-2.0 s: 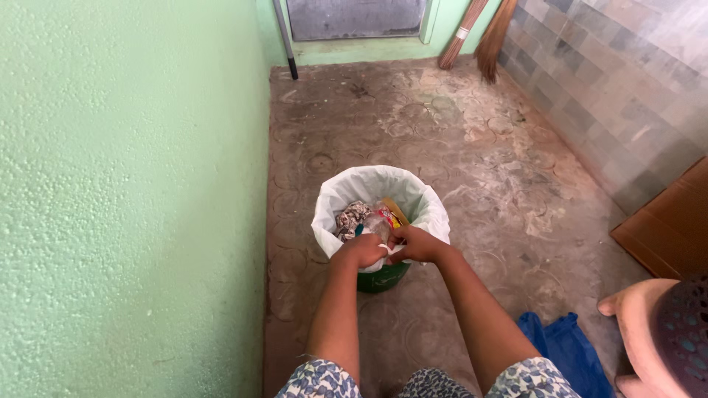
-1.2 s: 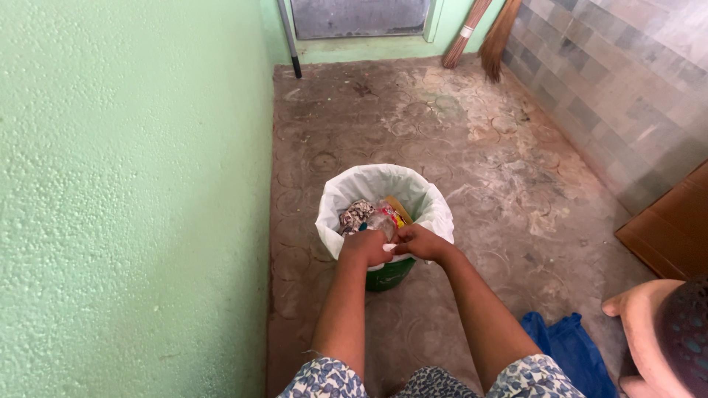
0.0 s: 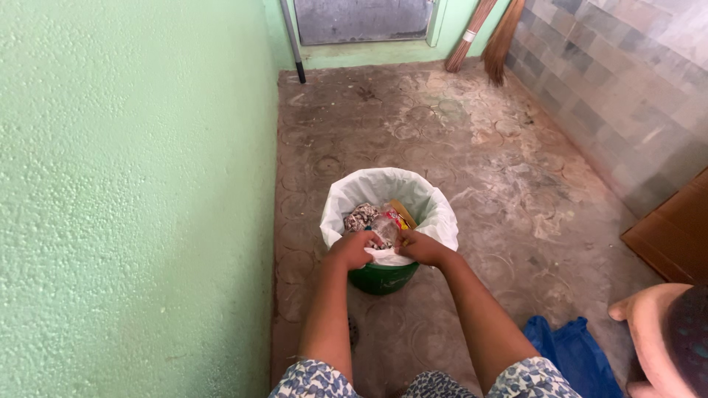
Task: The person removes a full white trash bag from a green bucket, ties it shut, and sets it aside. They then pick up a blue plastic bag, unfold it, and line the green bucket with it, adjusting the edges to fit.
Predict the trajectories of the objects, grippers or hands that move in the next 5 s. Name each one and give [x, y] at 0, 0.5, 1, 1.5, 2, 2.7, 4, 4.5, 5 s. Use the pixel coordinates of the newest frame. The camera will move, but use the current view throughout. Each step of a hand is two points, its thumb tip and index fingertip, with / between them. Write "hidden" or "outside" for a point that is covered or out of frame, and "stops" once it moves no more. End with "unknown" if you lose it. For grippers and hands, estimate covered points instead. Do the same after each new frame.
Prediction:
white trash bag: [388, 214] [388, 213] [390, 213] [392, 207] [393, 209] [396, 201] stops
left hand: [370, 259]/[379, 246] [376, 251]/[371, 247] [377, 244]/[372, 235] [382, 257]/[378, 236] [376, 254]/[373, 243] [376, 239]/[375, 217] [376, 250]/[375, 245] [378, 252]/[379, 248] [375, 246]/[376, 245]
right hand: [397, 251]/[397, 249] [381, 249]/[378, 235] [379, 247]/[381, 248] [393, 233]/[391, 235] [383, 246]/[381, 245] [388, 227]/[390, 228] [417, 255]/[412, 253] stops

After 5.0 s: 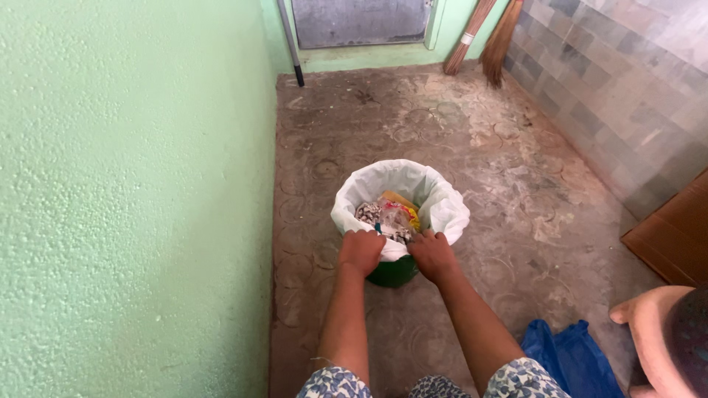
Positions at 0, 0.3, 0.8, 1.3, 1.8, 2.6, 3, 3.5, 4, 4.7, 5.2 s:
left hand: [376, 248]/[378, 247] [373, 253]/[368, 249] [375, 246]/[368, 242] [387, 260]/[375, 237] [378, 250]/[374, 243] [369, 251]/[371, 234] [351, 242]/[353, 234] [367, 247]/[357, 242] [367, 234]/[358, 228] [367, 255]/[364, 232] [358, 250]/[358, 235]
right hand: [417, 252]/[414, 253] [394, 257]/[401, 241] [399, 244]/[397, 238] [391, 241]/[388, 240] [384, 248]/[383, 242] [383, 243]/[381, 235] [380, 243]/[389, 252] [391, 241]/[391, 234] [364, 252]/[364, 221] [369, 247]/[365, 232] [365, 243]/[362, 234]

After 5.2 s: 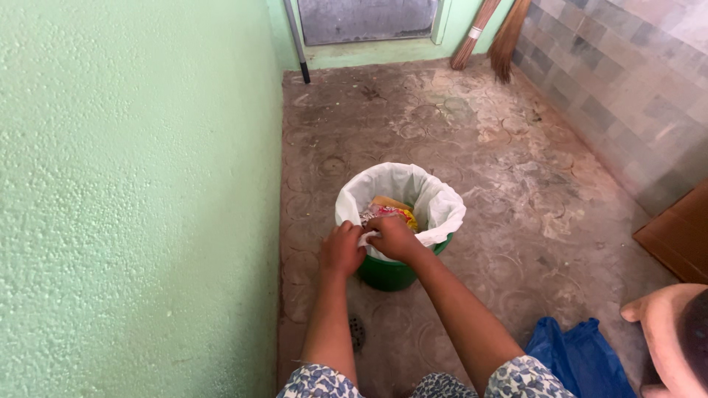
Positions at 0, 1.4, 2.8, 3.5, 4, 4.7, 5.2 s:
left hand: [362, 247]/[362, 232] [341, 224]/[341, 220] [338, 223]/[335, 210] [382, 230]/[371, 215] [364, 221]/[356, 220] stops
right hand: [369, 241]/[366, 231] [369, 235]/[368, 226] [370, 237]/[365, 218] [370, 221]/[378, 211] [385, 244]/[393, 221] [388, 235]/[384, 230] [396, 238]/[389, 227]

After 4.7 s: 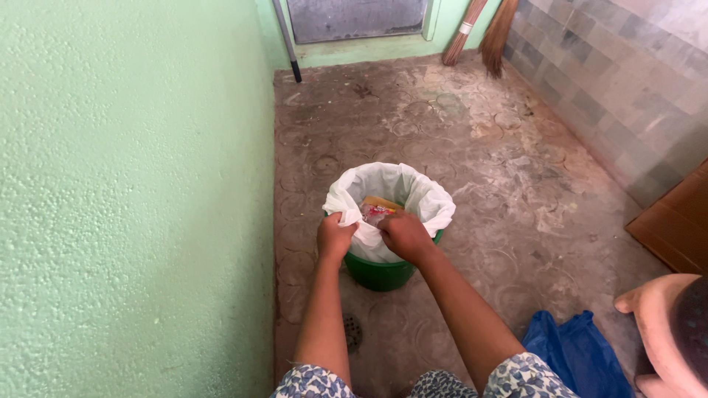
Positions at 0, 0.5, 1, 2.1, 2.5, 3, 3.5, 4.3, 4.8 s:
white trash bag: [388, 209] [388, 209] [389, 206] [388, 214] [384, 213] [387, 227] [388, 231] [384, 220] [381, 222]
left hand: [358, 224]/[351, 218] [358, 223]/[351, 217] [387, 243]/[368, 209] [369, 234]/[367, 226] [388, 250]/[383, 219] [382, 245]/[381, 233] [376, 245]/[376, 233] [360, 227]/[365, 220] [365, 230]/[370, 221]
right hand: [382, 234]/[378, 229] [391, 236]/[383, 225] [389, 229]/[384, 222] [422, 228]/[419, 222] [394, 231]/[394, 225] [389, 245]/[389, 247] [404, 296]/[398, 274] [379, 262]/[383, 252] [414, 235]/[409, 221]

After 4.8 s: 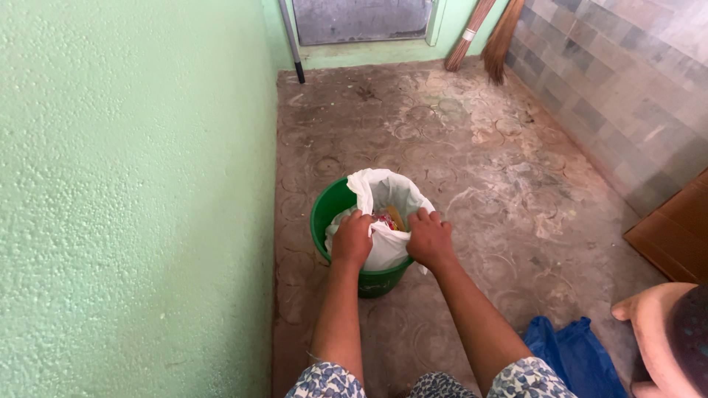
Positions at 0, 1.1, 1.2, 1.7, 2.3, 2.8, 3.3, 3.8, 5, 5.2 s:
white trash bag: [384, 223] [386, 223] [386, 223] [379, 220] [377, 226] [379, 227] [378, 229] [382, 219] [407, 223] [412, 223]
left hand: [368, 231]/[373, 222] [365, 230]/[366, 224] [366, 231]/[366, 223] [387, 237]/[377, 202] [371, 220]/[372, 212] [376, 216]/[369, 209] [377, 213]/[376, 203] [371, 191]/[392, 194] [376, 126]/[394, 117] [393, 117]/[398, 95]
right hand: [417, 237]/[412, 223] [429, 218]/[445, 214] [425, 218]/[433, 210] [384, 216]/[383, 208] [405, 228]/[411, 209] [397, 202]/[393, 196] [403, 207]/[398, 183] [421, 159]/[398, 152] [448, 110]/[401, 120] [403, 176]/[405, 108]

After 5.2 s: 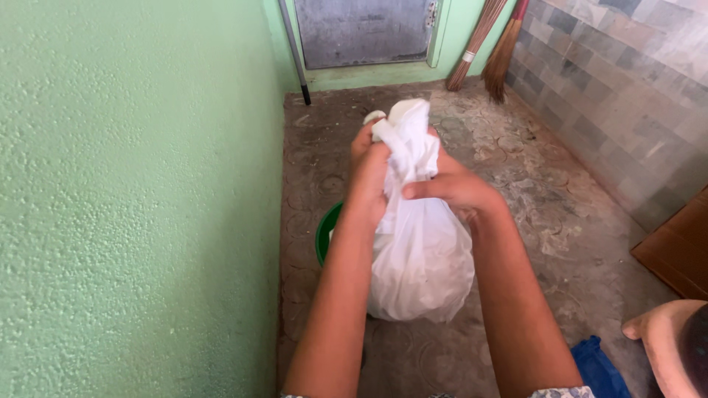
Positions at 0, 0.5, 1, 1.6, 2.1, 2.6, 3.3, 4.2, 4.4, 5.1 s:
white trash bag: [416, 238] [424, 219] [429, 224] [501, 214] [480, 266] [424, 263] [408, 282] [406, 266] [406, 259] [403, 275]
green bucket: [330, 238] [330, 238] [330, 238] [330, 238] [368, 254] [337, 201] [329, 196] stops
left hand: [396, 137]/[400, 117] [418, 146]/[399, 81] [461, 177]/[437, 117] [472, 177]/[462, 135] [411, 288]/[415, 270] [373, 234]/[377, 223] [400, 271]/[398, 231] [352, 201]/[361, 208] [343, 192]/[353, 199] [334, 194]/[345, 200]
right hand: [406, 193]/[407, 129] [427, 152]/[436, 109] [431, 147]/[443, 98] [516, 133]/[539, 101] [482, 214]/[498, 201] [429, 233]/[440, 212] [400, 252]/[407, 226] [482, 223]/[475, 215] [507, 204]/[516, 195] [444, 333]/[443, 322]

